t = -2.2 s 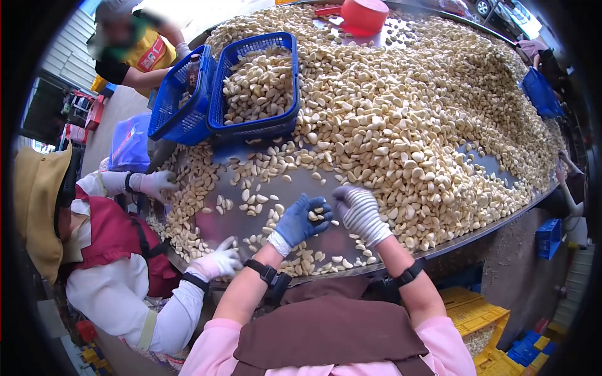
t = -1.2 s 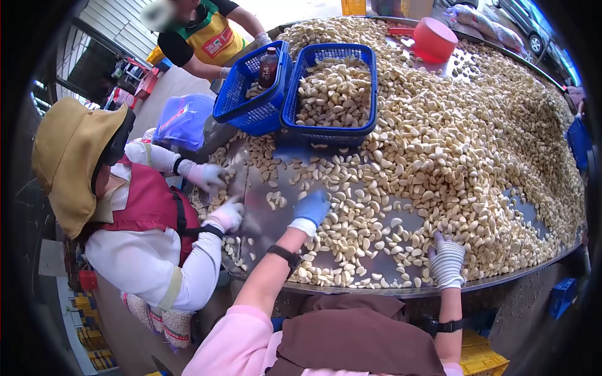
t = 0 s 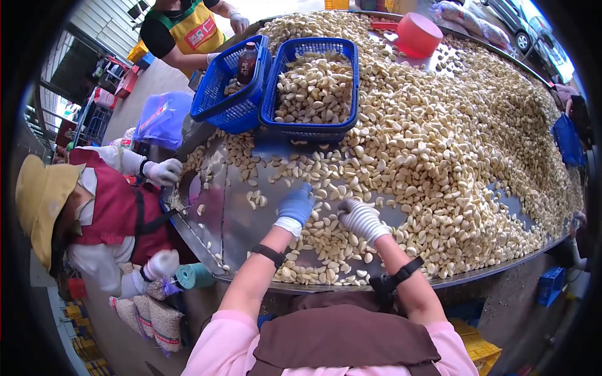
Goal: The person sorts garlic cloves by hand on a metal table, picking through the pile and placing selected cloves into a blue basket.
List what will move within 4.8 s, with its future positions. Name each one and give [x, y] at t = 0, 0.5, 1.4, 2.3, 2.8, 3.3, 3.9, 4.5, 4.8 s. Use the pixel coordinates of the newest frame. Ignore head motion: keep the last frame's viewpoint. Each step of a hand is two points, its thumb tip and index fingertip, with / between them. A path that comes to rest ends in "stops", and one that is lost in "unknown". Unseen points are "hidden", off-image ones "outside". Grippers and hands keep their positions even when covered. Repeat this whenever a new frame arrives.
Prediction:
handful of garlic cloves: [287, 170] [310, 117] hidden hidden hidden hidden hidden hidden hidden
left hand: [313, 197]/[306, 187] [320, 115]/[306, 103] [340, 218]/[344, 217] [314, 215]/[311, 209] [374, 263]/[367, 253] [369, 255]/[358, 245] [365, 230]/[363, 225] [371, 245]/[367, 240] [337, 253]/[336, 250]
right hand: [340, 213]/[342, 208] [351, 209]/[352, 208] [347, 147]/[346, 143] [404, 223]/[406, 217] [376, 258]/[380, 256] [412, 287]/[418, 282] [389, 253]/[392, 252] [400, 233]/[402, 229] [386, 216]/[385, 211]

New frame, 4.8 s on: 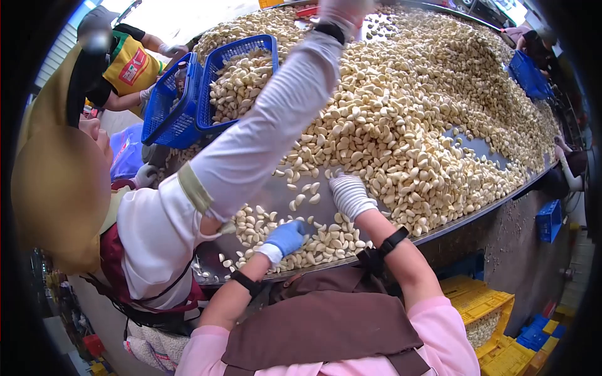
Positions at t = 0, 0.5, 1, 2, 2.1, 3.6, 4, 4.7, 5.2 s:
handful of garlic cloves: hidden hidden hidden [341, 244] hidden [332, 224] [291, 242] hidden hidden
left hand: [299, 234]/[297, 232] [393, 99]/[403, 93] [313, 220]/[308, 215] [342, 233]/[346, 235] [337, 214]/[339, 218] [338, 230]/[340, 236] [296, 246]/[301, 237] [280, 235]/[278, 236] [296, 218]/[294, 213]
right hand: [337, 186]/[336, 183] [312, 215]/[308, 202] [359, 243]/[355, 229] [359, 241]/[361, 234] [358, 200]/[358, 195] [339, 217]/[333, 216] [316, 208]/[316, 206] [312, 203]/[311, 203] [314, 215]/[313, 212]

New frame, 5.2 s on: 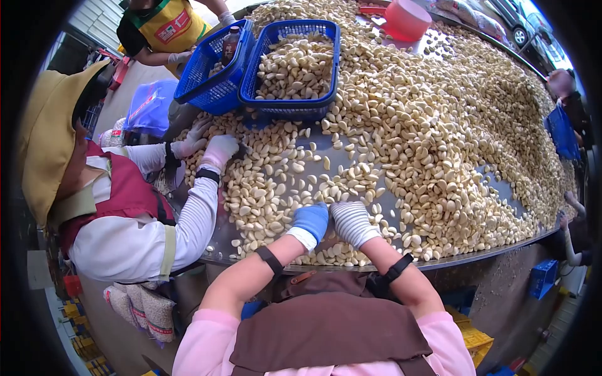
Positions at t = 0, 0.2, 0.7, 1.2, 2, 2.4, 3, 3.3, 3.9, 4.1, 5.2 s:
left hand: [319, 215]/[318, 209] [323, 211]/[321, 205] [271, 114]/[290, 112] [360, 236]/[363, 229] [368, 220]/[368, 215] [355, 218]/[355, 210] [367, 220]/[369, 212] [371, 209]/[368, 205] [353, 257]/[349, 255] [334, 205]/[337, 211] [283, 229]/[281, 225]
right hand: [338, 216]/[338, 213] [342, 213]/[348, 207] [337, 199]/[339, 193] [362, 166]/[364, 162] [383, 162]/[384, 156] [387, 193]/[395, 186] [394, 239]/[392, 228] [428, 209]/[429, 202] [398, 222]/[400, 220] [398, 225]/[399, 218] [412, 211]/[410, 209]

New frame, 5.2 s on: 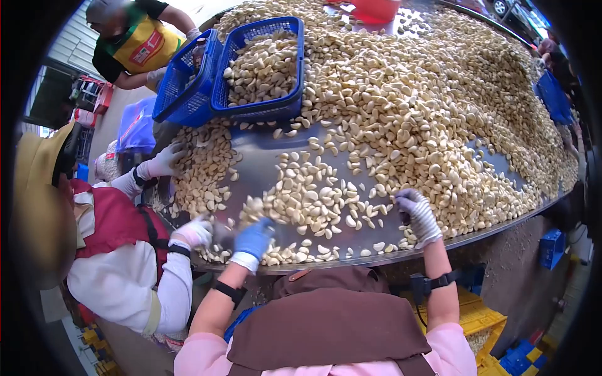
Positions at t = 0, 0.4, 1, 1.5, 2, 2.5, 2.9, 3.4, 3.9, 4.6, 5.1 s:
handful of garlic cloves: hidden hidden hidden hidden hidden [227, 239] [230, 77] hidden hidden hidden hidden
left hand: [271, 230]/[271, 226] [313, 193]/[313, 175] [315, 186]/[314, 175] [261, 209]/[259, 206] [297, 221]/[294, 218] [222, 222]/[234, 224] [249, 92]/[251, 84] [317, 215]/[318, 185] [288, 240]/[292, 234] [291, 209]/[288, 204] [347, 234]/[339, 226]
right hand: [398, 197]/[397, 195] [390, 152]/[393, 136] [362, 166]/[357, 162] [351, 238]/[345, 226] [317, 116]/[312, 117] [372, 169]/[374, 150] [408, 211]/[417, 191] [374, 239]/[382, 212] [367, 239]/[366, 227] [341, 216]/[343, 212] [343, 229]/[345, 227]

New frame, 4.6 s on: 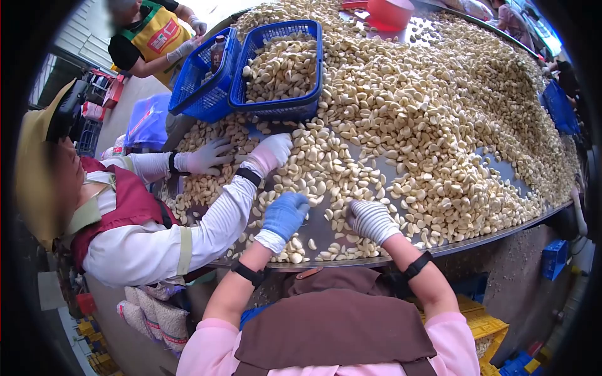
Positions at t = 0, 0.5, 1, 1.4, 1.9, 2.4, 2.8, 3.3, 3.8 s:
garlic clove: hidden hidden [357, 219] [333, 215] [304, 210] hidden hidden hidden hidden
left hand: [305, 206]/[302, 202] [360, 233]/[351, 225] [352, 218]/[350, 214] [287, 193]/[285, 186] [305, 201]/[309, 195] [333, 197]/[330, 189] [342, 196]/[332, 184] [369, 207]/[371, 195] [356, 203]/[360, 199]
right hand: [353, 215]/[355, 211] [357, 227]/[358, 226] [381, 205]/[376, 200] [410, 251]/[419, 254] [400, 241]/[409, 234] [394, 250]/[394, 238] [382, 244]/[389, 243] [386, 242]/[397, 246] [392, 239]/[401, 240]

